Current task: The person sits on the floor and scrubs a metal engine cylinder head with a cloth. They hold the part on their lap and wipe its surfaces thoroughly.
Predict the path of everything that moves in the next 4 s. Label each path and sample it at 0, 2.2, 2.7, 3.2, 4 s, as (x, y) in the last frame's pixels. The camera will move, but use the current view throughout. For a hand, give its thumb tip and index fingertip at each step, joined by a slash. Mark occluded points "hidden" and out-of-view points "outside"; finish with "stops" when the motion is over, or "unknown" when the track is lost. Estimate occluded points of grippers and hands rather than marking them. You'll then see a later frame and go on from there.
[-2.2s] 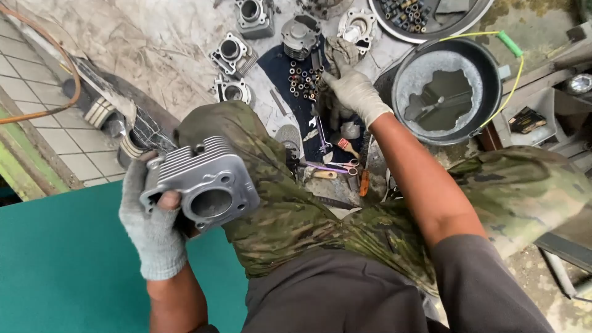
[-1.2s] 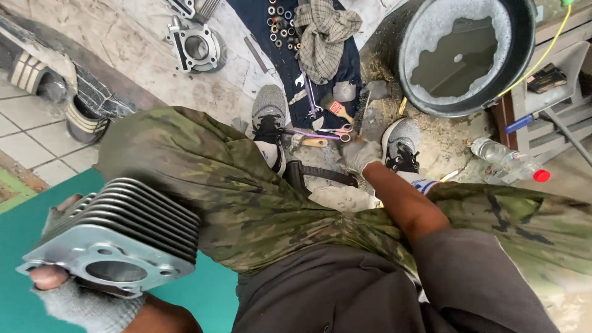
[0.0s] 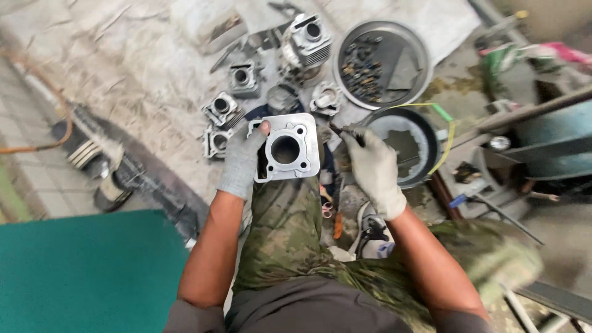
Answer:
silver finned engine cylinder block: (286, 148) (324, 158) (327, 155) stops
small folded piece of sandpaper: (339, 132) (365, 126) (357, 147) (349, 166) (359, 144)
left hand: (276, 121)/(269, 119) (316, 192)/(292, 135) (330, 183)/(313, 130) (328, 183)/(311, 127) (327, 186)/(310, 125)
right hand: (341, 134)/(345, 132) (337, 163)/(354, 134) (334, 175)/(351, 143) (322, 197)/(343, 161) (328, 175)/(354, 140)

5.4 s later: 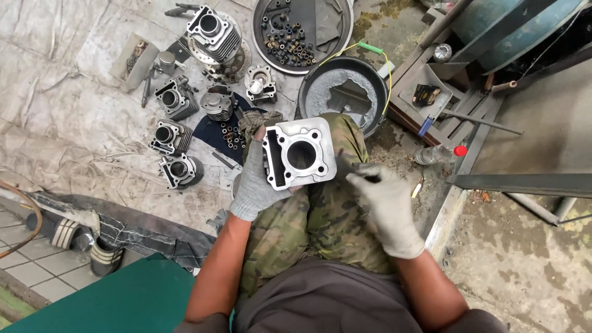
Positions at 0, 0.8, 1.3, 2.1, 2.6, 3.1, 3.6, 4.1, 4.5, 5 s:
small folded piece of sandpaper: (348, 167) (327, 108) (330, 112) (325, 107) hidden hidden hidden hidden hidden hidden
left hand: (263, 121)/(286, 142) (266, 120)/(287, 141) (268, 118)/(290, 138) (271, 116)/(292, 136) (270, 115)/(292, 136) (273, 115)/(293, 136) (269, 117)/(291, 137) (271, 116)/(291, 136) (275, 117)/(294, 136) (277, 118)/(296, 138)
right hand: (336, 182)/(347, 174) (306, 150)/(324, 122) (306, 152)/(324, 123) (307, 143)/(324, 118) (303, 157)/(323, 123) (302, 166)/(326, 133) (303, 169)/(326, 137) (304, 179)/(327, 141) (299, 160)/(321, 125) (303, 161)/(322, 126)

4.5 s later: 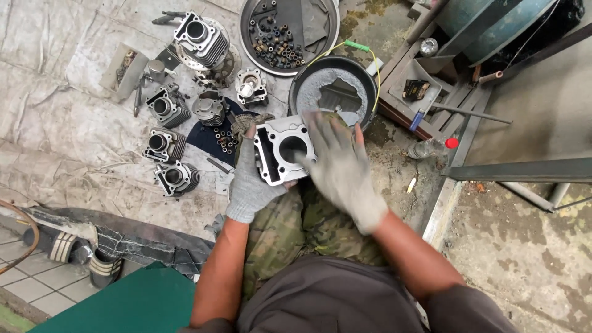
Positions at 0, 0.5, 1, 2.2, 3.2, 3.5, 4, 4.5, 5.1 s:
small folded piece of sandpaper: hidden hidden hidden hidden (333, 155) (315, 117) (316, 113) (309, 109) (320, 131)
left hand: (261, 118)/(282, 136) (263, 119)/(284, 137) (263, 118)/(283, 135) (265, 118)/(284, 135) (263, 121)/(277, 140) (272, 123)/(275, 139) (281, 132)/(263, 135) (292, 149)/(255, 132) (301, 167)/(253, 126)
right hand: (289, 160)/(309, 123) (293, 160)/(311, 125) (298, 169)/(316, 134) (302, 167)/(320, 133) (319, 190)/(331, 159) (295, 158)/(312, 125) (303, 150)/(313, 122) (325, 132)/(311, 113) (315, 174)/(328, 146)

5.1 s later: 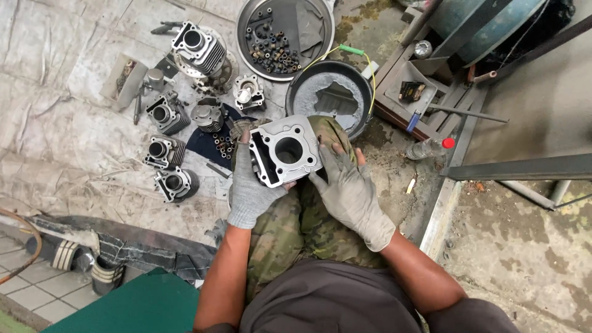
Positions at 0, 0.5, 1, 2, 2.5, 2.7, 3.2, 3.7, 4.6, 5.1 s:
small folded piece of sandpaper: (312, 134) (321, 151) (318, 152) hidden hidden hidden (308, 117) (304, 110) (307, 113) (310, 133)
left hand: (294, 169)/(247, 131) (292, 181)/(245, 132) (297, 180)/(247, 129) unknown
right hand: (309, 176)/(322, 148) (320, 170)/(318, 150) (313, 163)/(312, 154) (292, 169)/(308, 136) (293, 171)/(308, 135) (294, 173)/(309, 136) (285, 155)/(305, 121) (285, 150)/(304, 120) (288, 155)/(308, 124) (319, 145)/(318, 145)

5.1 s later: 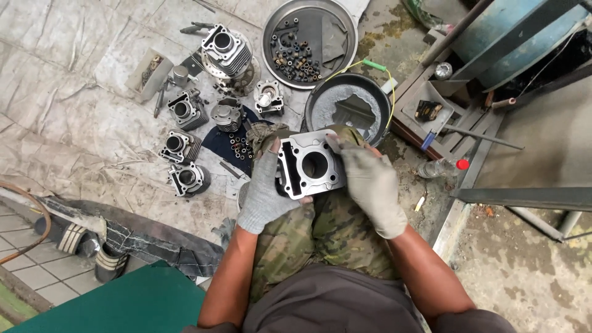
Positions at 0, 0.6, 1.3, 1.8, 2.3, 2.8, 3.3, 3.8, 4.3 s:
small folded piece of sandpaper: (333, 141) (363, 178) (346, 215) (343, 222) (336, 224) (338, 222) (334, 194) (338, 162) (336, 143)
left hand: (312, 197)/(274, 137) (314, 184)/(303, 164) (317, 197)/(323, 190) (316, 196)/(321, 195) (314, 210)/(318, 212) (292, 187)/(300, 183) (300, 186)/(299, 175) (315, 202)/(274, 141) (300, 180)/(272, 136)
right hand: (340, 154)/(340, 154) (387, 154)/(371, 166) (363, 172)/(356, 190) (356, 168)/(349, 188) (355, 183)/(349, 202) (365, 189)/(353, 203) (353, 173)/(332, 154) (315, 194)/(326, 169) (312, 186)/(329, 154)

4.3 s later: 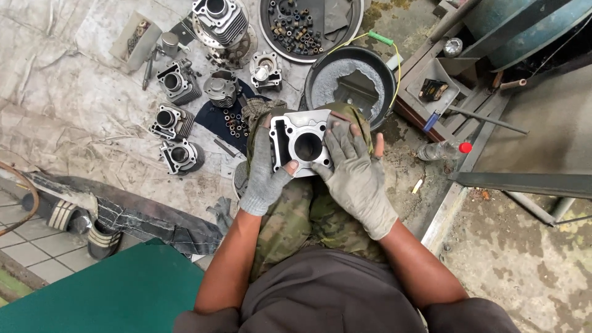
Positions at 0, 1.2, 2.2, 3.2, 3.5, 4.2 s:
small folded piece of sandpaper: (339, 121) (327, 143) (334, 108) (335, 118) (333, 114) (319, 127)
left hand: (300, 160)/(271, 112) (294, 148)/(276, 111) (293, 146)/(278, 111) (292, 146)/(276, 111) (291, 148)/(275, 114) (298, 151)/(294, 110)
right hand: (312, 166)/(331, 133) (310, 177)/(320, 142) (310, 152)/(330, 121) (308, 156)/(329, 124) (306, 152)/(327, 120) (315, 167)/(316, 130)

